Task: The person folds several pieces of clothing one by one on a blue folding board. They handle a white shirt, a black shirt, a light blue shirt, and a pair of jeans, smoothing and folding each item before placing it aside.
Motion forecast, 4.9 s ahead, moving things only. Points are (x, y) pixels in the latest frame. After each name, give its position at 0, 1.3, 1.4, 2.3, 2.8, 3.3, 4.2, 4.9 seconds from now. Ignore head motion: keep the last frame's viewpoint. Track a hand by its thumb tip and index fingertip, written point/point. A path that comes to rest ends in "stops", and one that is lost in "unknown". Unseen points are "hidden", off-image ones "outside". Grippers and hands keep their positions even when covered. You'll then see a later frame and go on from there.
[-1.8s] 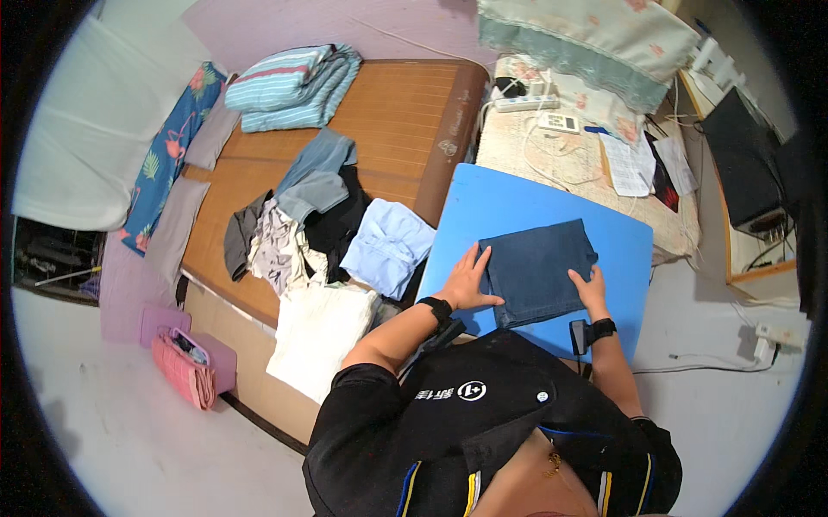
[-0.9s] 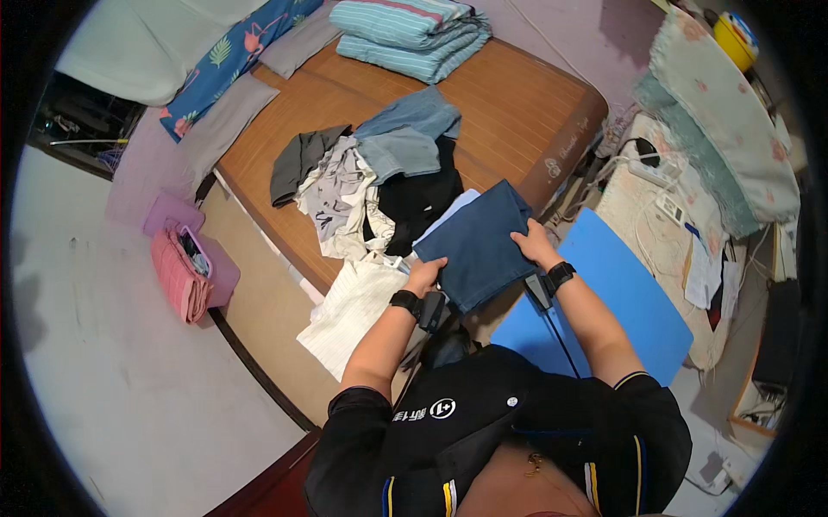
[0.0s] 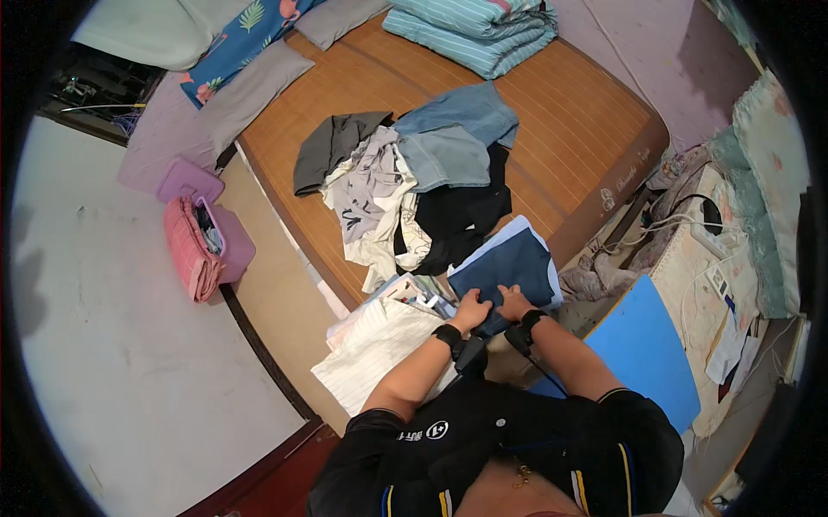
black garment: (458, 220) (450, 222) (452, 217) (699, 310) (661, 417) (604, 390) (603, 394) (652, 363)
left hand: (490, 301)/(479, 290) (439, 269)/(431, 258) (447, 265)/(428, 249) (720, 349)/(724, 330) (681, 445)/(676, 432) (610, 375)/(610, 357) (624, 365)/(614, 371) (667, 350)/(679, 338)
right hand: (497, 310)/(500, 286) (460, 205)/(456, 206) (471, 197)/(466, 195) (741, 424)/(759, 394) (674, 458)/(682, 438) (630, 433)/(623, 441) (631, 433)/(628, 437) (669, 435)/(667, 434)

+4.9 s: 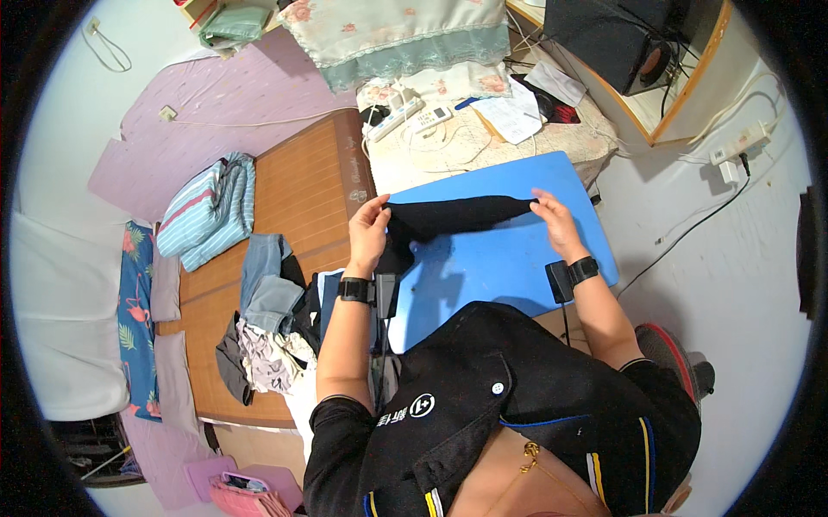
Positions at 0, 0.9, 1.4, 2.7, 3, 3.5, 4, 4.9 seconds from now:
black garment: (437, 218) (441, 231) (467, 247) (461, 249) (457, 252) (455, 254) (488, 250) (485, 262)
left hand: (390, 212)/(388, 197) (376, 233)/(377, 228) (410, 213)/(408, 201) (448, 278)/(448, 272) (441, 293)/(445, 283) (436, 298)/(441, 286) (405, 298)/(402, 282) (405, 288)/(396, 276)
right hand: (534, 205)/(533, 208) (535, 202)/(528, 203) (528, 214)/(529, 209) (521, 264)/(523, 269) (523, 265)/(532, 261) (515, 267)/(525, 269) (583, 219)/(586, 225) (489, 257)/(486, 248)

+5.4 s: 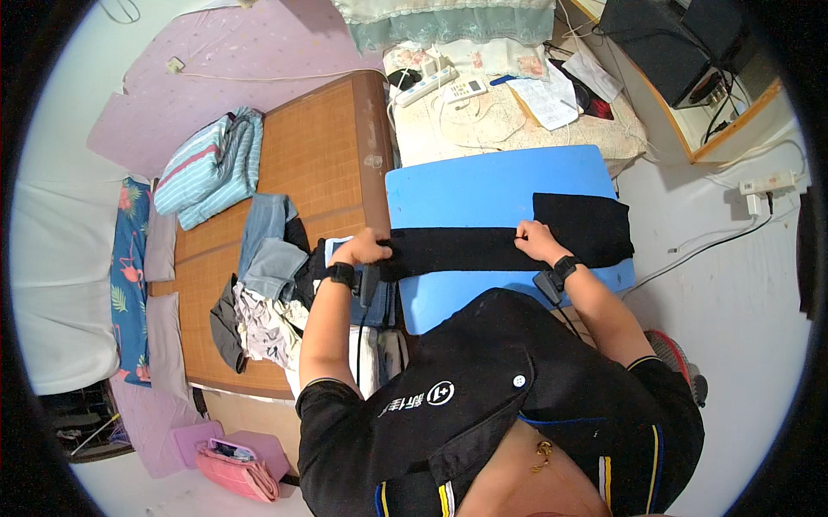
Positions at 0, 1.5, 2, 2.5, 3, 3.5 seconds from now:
black garment: (508, 247) (504, 245) (531, 244) (540, 235) stops
left hand: (388, 252)/(389, 243) (367, 239)/(373, 238) (419, 221)/(408, 222) (445, 255)/(437, 244) (423, 254)/(417, 251) (434, 252)/(423, 251)
right hand: (518, 243)/(522, 238) (524, 227)/(528, 221) (553, 249)/(551, 250) (521, 251)/(520, 254) (488, 250)/(501, 251) (511, 254)/(528, 260)

